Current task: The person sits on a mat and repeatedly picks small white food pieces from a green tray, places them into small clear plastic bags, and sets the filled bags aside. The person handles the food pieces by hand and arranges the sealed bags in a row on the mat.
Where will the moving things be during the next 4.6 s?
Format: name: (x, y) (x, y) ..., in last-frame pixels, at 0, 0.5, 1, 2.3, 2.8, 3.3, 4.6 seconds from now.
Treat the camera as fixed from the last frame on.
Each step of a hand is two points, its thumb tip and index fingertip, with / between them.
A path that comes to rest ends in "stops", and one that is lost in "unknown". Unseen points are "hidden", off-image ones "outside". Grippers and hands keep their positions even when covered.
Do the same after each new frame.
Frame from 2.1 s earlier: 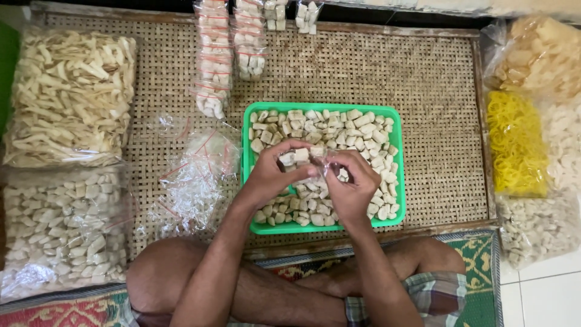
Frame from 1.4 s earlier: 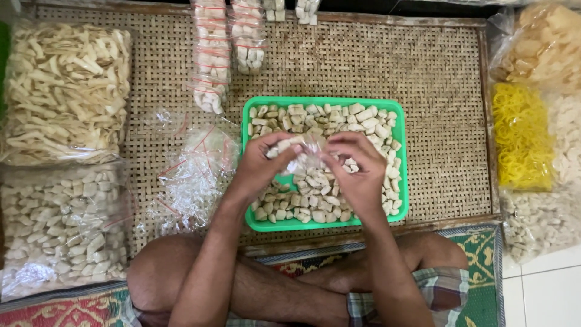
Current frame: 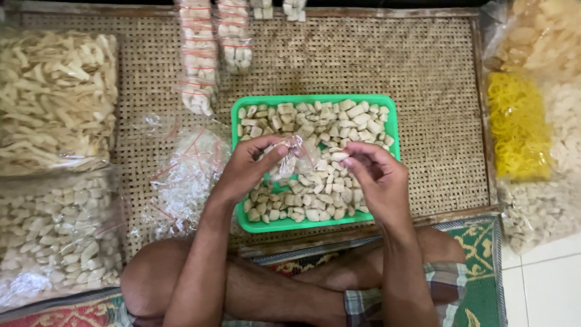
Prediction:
small clear zip bag: (290, 158) (299, 173) (298, 183) (284, 161) (285, 162) (294, 170) (303, 189)
left hand: (288, 147)/(295, 143) (303, 162)/(309, 159) (303, 166)/(310, 167) (292, 165)/(290, 142) (292, 164)/(292, 144) (304, 174)/(304, 154) (310, 165)/(319, 167)
right hand: (348, 161)/(348, 144) (317, 168)/(312, 162) (319, 185)/(308, 175) (288, 208)/(285, 204) (294, 207)/(287, 201) (321, 174)/(322, 164) (319, 183)/(315, 171)

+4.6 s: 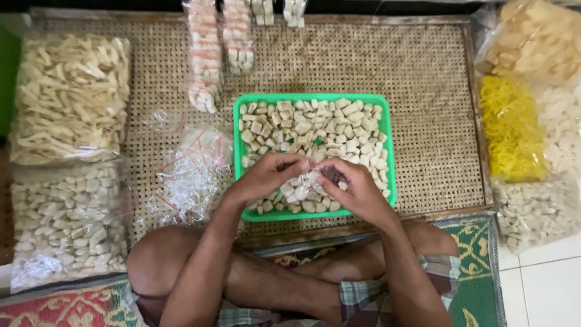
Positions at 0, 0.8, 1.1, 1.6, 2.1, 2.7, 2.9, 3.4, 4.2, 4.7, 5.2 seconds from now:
small clear zip bag: (302, 184) (310, 214) (313, 204) (268, 169) (262, 167) (267, 171) (268, 179) (295, 186) (301, 182) (304, 181) (280, 158)
left hand: (309, 161)/(318, 164) (312, 176)/(320, 173) (298, 167)/(306, 164) (243, 142)/(262, 134) (236, 139)/(262, 133) (246, 146)/(265, 140) (261, 154)/(278, 146) (287, 167)/(301, 160) (301, 166)/(305, 160) (296, 162)/(300, 158) (283, 163)/(275, 143)
right hand: (318, 180)/(314, 168) (327, 197)/(317, 199) (331, 181)/(317, 173) (303, 182)/(296, 177) (292, 191)/(284, 188) (290, 196)/(278, 191) (312, 182)/(310, 174) (314, 170)/(305, 168) (307, 180)/(303, 166) (311, 169)/(313, 157) (292, 141)/(284, 133)

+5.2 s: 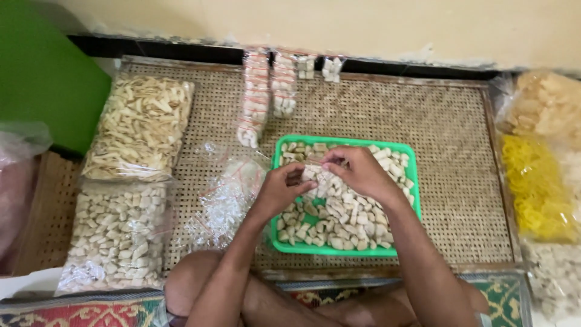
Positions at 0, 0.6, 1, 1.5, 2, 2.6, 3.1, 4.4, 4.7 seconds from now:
small clear zip bag: (317, 178) (293, 114) (291, 113) (291, 113) (276, 141) stops
small clear zip bag: hidden hidden hidden hidden hidden hidden hidden (322, 234) (332, 248)
left hand: (314, 185)/(308, 168) (299, 176)/(298, 164) (302, 183)/(302, 168) (301, 184)/(301, 167) (272, 178)/(269, 185) (233, 240)/(232, 229) (238, 217)/(210, 200) (307, 224)/(302, 204) (333, 250)/(336, 244)
right hand: (326, 165)/(320, 158) (299, 113)/(298, 111) (297, 110)/(296, 109) (297, 112)/(294, 102) (362, 194)/(365, 186) (332, 238)/(330, 234) (327, 230)/(328, 223) (340, 246)/(341, 238) (330, 251)/(329, 249)

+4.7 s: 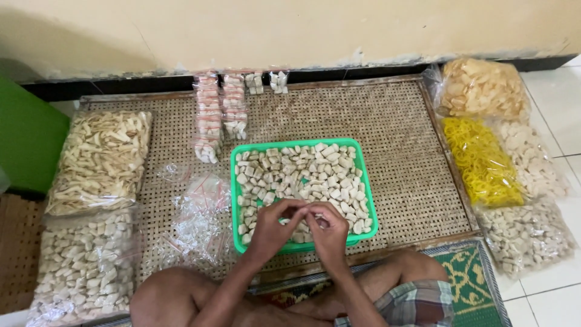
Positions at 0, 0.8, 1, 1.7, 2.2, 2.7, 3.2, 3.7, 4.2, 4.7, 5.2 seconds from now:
small clear zip bag: (304, 209) (301, 197) (300, 196) (299, 195) (303, 195) (291, 196) (291, 199) (296, 201) (290, 199) (303, 207) (304, 208)
left hand: (304, 210)/(307, 204) (297, 206)/(298, 206) (298, 210)/(298, 208) (296, 206)/(300, 209) (296, 204)/(300, 208) (297, 209)/(296, 211) (300, 210)/(299, 210) (303, 211)/(299, 209) (308, 215)/(308, 216) (301, 206)/(301, 199) (285, 208)/(294, 197)
right hand: (303, 213)/(301, 211) (302, 210)/(298, 208) (302, 211)/(297, 209) (304, 212)/(300, 205) (308, 207)/(302, 208) (305, 212)/(297, 209) (301, 217)/(297, 206) (303, 214)/(298, 209) (304, 213)/(297, 207) (309, 226)/(313, 211) (318, 214)/(310, 196)

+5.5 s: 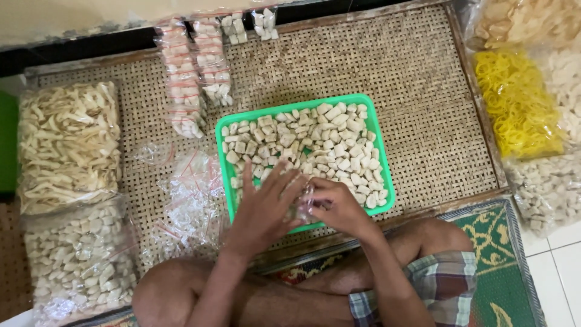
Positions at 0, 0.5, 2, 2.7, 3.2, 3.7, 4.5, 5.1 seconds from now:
small clear zip bag: (303, 202) (290, 192) (263, 176) (298, 207) (291, 185) (288, 183) (212, 159) (212, 155)
small white food piece: hidden hidden (291, 152) (288, 170) (285, 185) (277, 189) (210, 166) (210, 164)
left hand: (303, 222)/(307, 175) (295, 207)/(288, 183) (285, 186)/(261, 167) (312, 211)/(302, 182) (272, 184)/(282, 174) (274, 176)/(282, 176) (198, 153)/(213, 155) (197, 151)/(213, 152)
right hand: (298, 210)/(292, 201) (294, 184)/(286, 187) (293, 158)/(292, 148) (299, 202)/(291, 209) (318, 190)/(300, 181) (311, 193)/(283, 184) (275, 141)/(274, 132) (267, 135)/(265, 133)

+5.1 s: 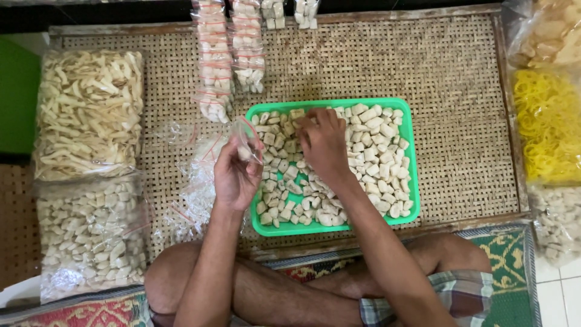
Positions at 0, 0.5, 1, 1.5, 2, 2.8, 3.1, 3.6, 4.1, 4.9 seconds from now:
small clear zip bag: (247, 144) (268, 141) (297, 153) (307, 171) (312, 169) (316, 176) (311, 177) (312, 181) (304, 168) (295, 156)
small white food piece: (243, 153) (258, 154) (282, 160) (289, 171) hidden hidden hidden hidden hidden hidden
small white food piece: hidden hidden (333, 154) (321, 163) (319, 167) (314, 170) (306, 173) (300, 173) hidden hidden
left hand: (232, 137)/(248, 141) (249, 141)/(254, 146) (277, 149)/(277, 151) (310, 175)/(313, 162) (314, 173)/(314, 164) (298, 157)/(323, 159) (295, 160)/(318, 157) (312, 178)/(316, 171) (288, 155)/(293, 154) (266, 150)/(281, 146)
right hand: (300, 129)/(299, 126) (305, 129)/(301, 122) (338, 163)/(342, 145) (325, 169)/(330, 162) (330, 190)/(331, 173) (330, 183)/(327, 174) (324, 189)/(316, 179) (324, 190)/(313, 181) (330, 184)/(320, 166) (346, 151)/(343, 142)

